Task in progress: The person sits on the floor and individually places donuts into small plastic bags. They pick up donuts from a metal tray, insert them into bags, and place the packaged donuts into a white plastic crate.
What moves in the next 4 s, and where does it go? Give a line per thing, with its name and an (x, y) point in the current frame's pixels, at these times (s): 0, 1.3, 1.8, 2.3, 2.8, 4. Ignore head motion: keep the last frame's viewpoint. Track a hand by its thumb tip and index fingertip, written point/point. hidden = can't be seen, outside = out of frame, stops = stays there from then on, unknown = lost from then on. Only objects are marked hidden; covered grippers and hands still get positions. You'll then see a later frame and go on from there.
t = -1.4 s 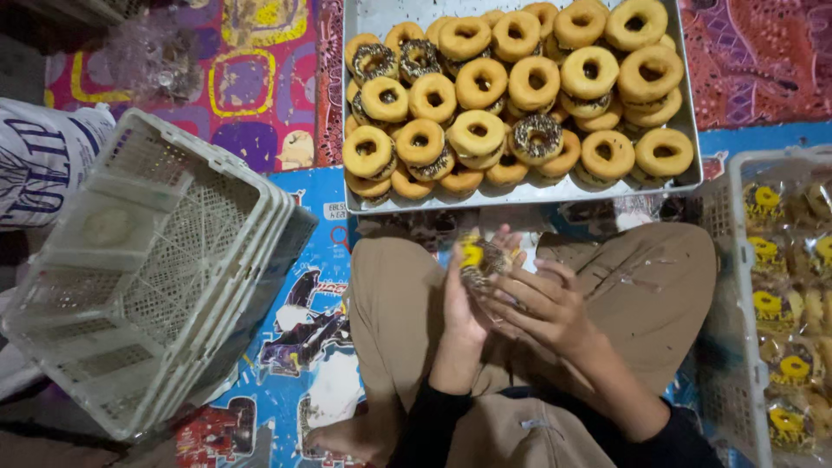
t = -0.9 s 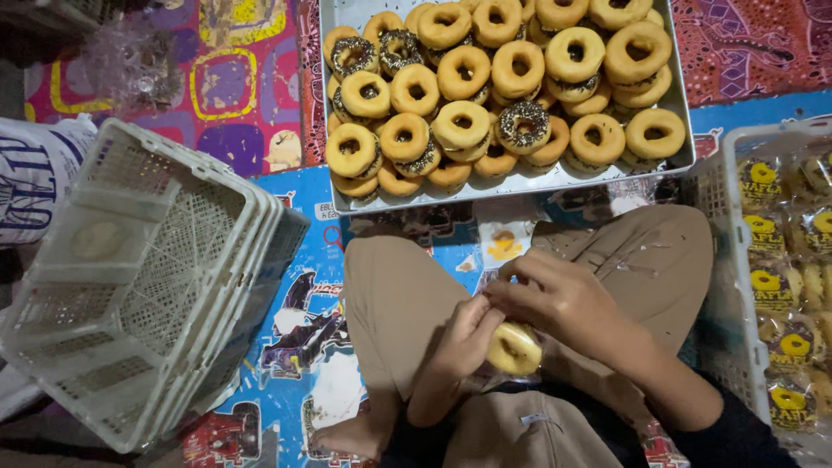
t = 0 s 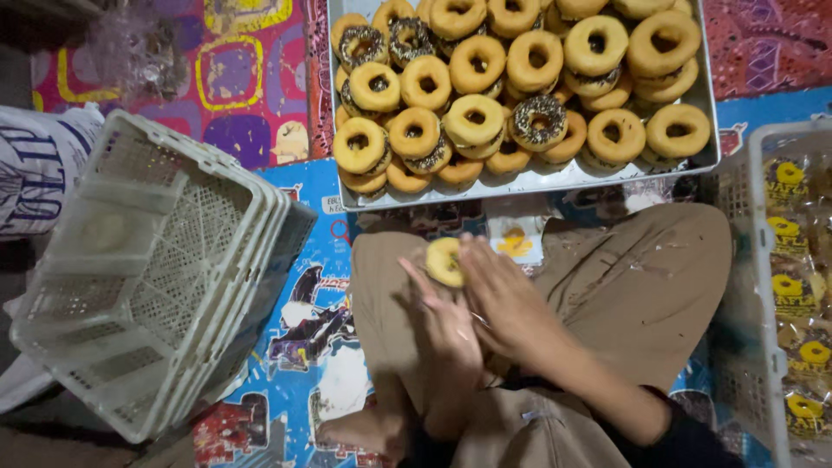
sprinkled donut in clear bag: (447, 261) (438, 253) (454, 208) (460, 220) stops
small clear plastic bag with yellow logo: (515, 242) (515, 242) (513, 219) (506, 242) (424, 231) (502, 302)
chocolate sprinkle donut: (538, 122) (538, 122) (538, 122) (538, 122) (547, 124) (507, 324)
left hand: (428, 302)/(401, 262) (423, 259)/(416, 263) (474, 220)/(462, 218) (459, 249)/(473, 227) (396, 239)/(412, 220) (499, 294)/(506, 292)
right hand: (494, 312)/(485, 249) (493, 230)/(498, 224) (513, 228)/(511, 216) (499, 305)/(495, 258) (530, 154)/(566, 121) (488, 293)/(484, 265)

